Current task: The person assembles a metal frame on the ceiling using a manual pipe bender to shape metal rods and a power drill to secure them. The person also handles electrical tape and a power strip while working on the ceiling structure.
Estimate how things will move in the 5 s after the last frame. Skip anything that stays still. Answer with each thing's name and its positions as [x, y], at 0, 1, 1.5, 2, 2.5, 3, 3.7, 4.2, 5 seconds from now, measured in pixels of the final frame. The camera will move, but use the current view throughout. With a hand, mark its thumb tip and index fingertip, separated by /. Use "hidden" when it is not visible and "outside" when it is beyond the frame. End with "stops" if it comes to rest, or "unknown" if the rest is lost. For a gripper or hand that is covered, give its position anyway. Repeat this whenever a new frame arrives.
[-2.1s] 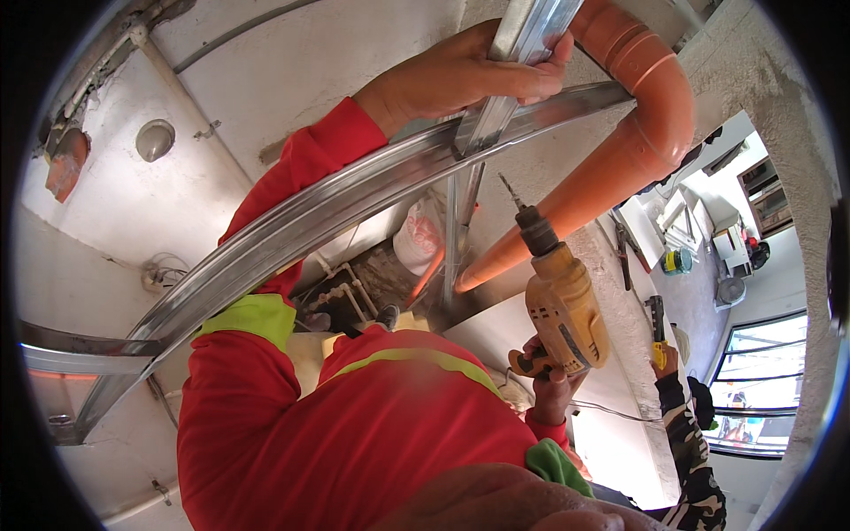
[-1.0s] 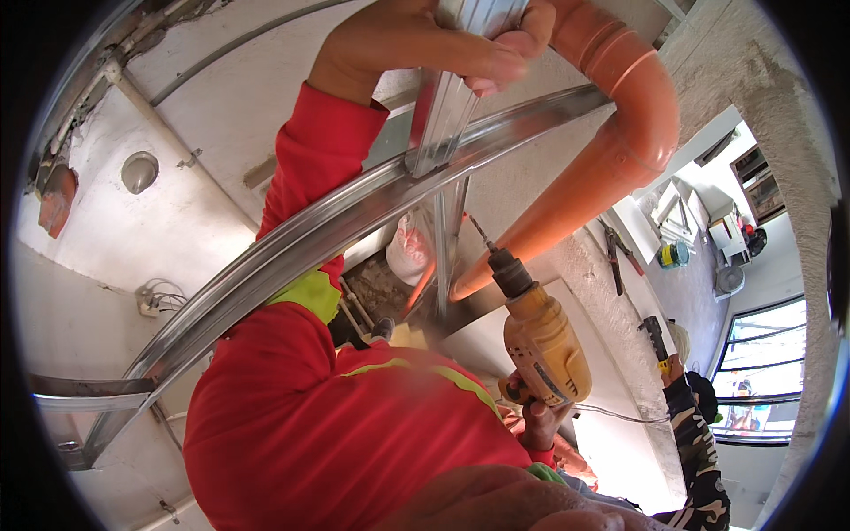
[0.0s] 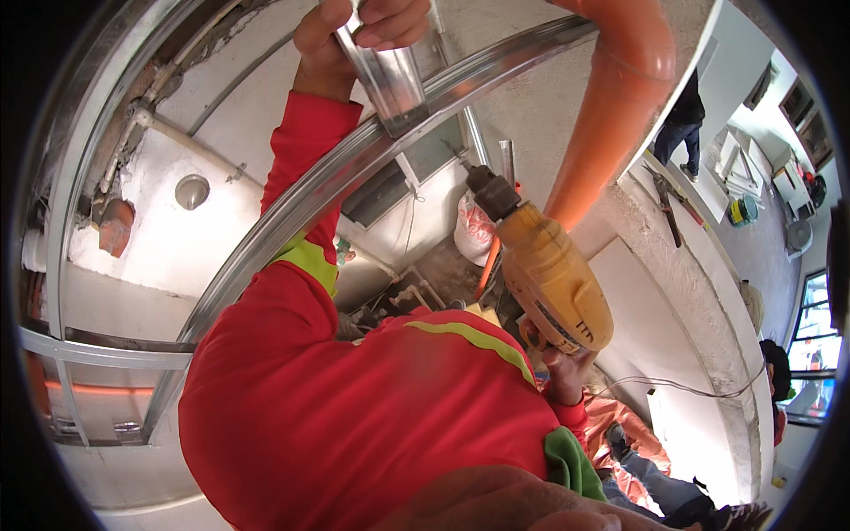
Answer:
yellow power drill: [547, 269] [531, 270] [537, 284] [527, 274] [524, 267] [526, 268] [519, 273] stops
short metal furring channel: [385, 66] [374, 50] [371, 40] stops
left hand: [336, 7]/outside [308, 33]/outside [424, 70]/[436, 67] [293, 2]/outside [276, 52]/[395, 19] [304, 57]/[424, 14] [305, 61]/[395, 36] stops
right hand: [545, 361]/[563, 304] [528, 358]/[550, 301] [527, 376]/[563, 303] [514, 365]/[556, 291] [511, 354]/[547, 288] [510, 359]/[555, 286] [502, 369]/[559, 288] [496, 366]/[555, 291] [502, 362]/[552, 289]

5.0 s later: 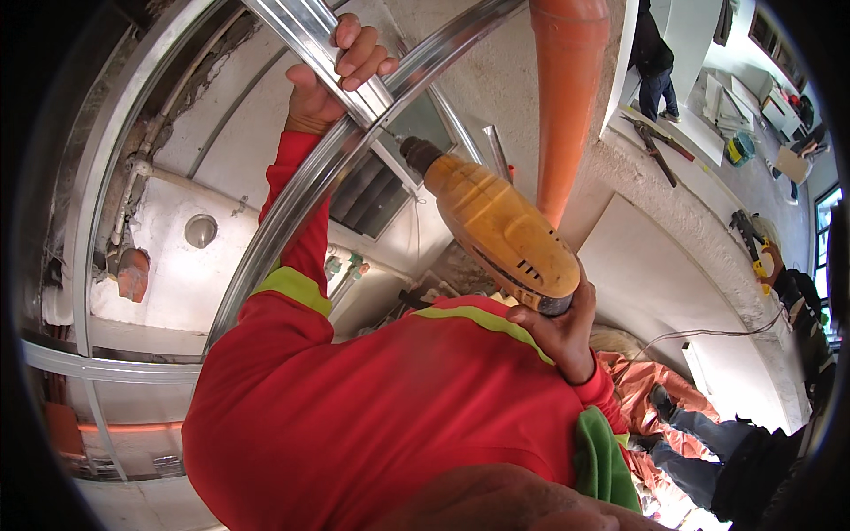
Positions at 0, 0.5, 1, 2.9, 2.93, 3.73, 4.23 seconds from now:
left hand: [273, 84]/[338, 47] [274, 91]/[334, 49] [275, 86]/[337, 48] [257, 84]/[329, 40] [256, 87]/[330, 40] [270, 29]/outside [257, 64]/[335, 17]
right hand: [501, 316]/[540, 238] [500, 313]/[538, 236] [486, 327]/[539, 232] [487, 333]/[538, 254] [487, 333]/[538, 254] [501, 319]/[547, 242] [498, 316]/[543, 238]

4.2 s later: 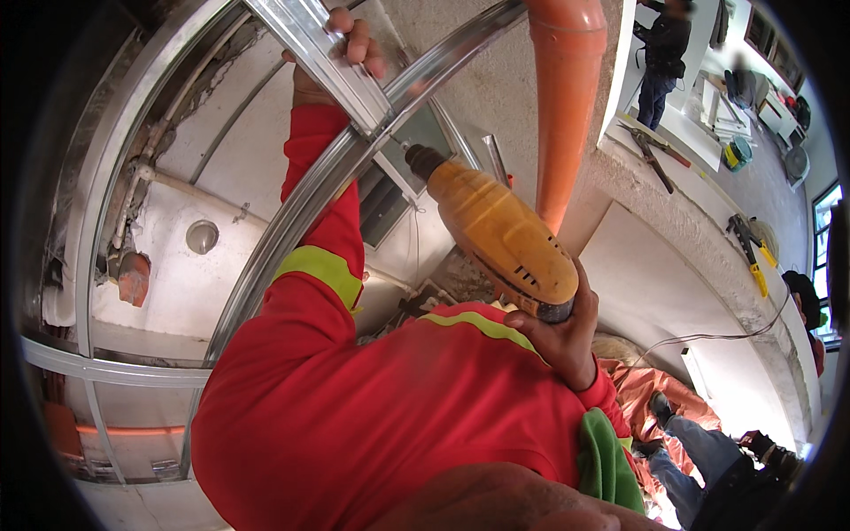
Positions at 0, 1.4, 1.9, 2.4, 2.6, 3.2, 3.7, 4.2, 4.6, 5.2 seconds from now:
yellow power drill: [501, 232] [500, 229] [493, 231] [499, 249] [547, 259] [566, 266] [557, 282] [551, 291] [524, 301] [477, 305]
short metal furring channel: [323, 60] [322, 56] [320, 56] [351, 102] stops
left hand: [264, 72]/[341, 27] [265, 77]/[356, 39] [250, 96]/[345, 44] [282, 96]/[340, 59] [274, 170]/[315, 130] [288, 182]/[313, 138] [262, 172]/[285, 123] [274, 179]/[288, 130] [271, 184]/[288, 137] [248, 204]/[276, 158]
right hand: [499, 321]/[542, 245] [504, 314]/[544, 244] [493, 317]/[537, 248] [494, 330]/[538, 257] [545, 323]/[579, 271] [565, 332]/[583, 294] [557, 340]/[576, 307] [549, 348]/[570, 307] [528, 356]/[548, 312] [475, 361]/[516, 311]

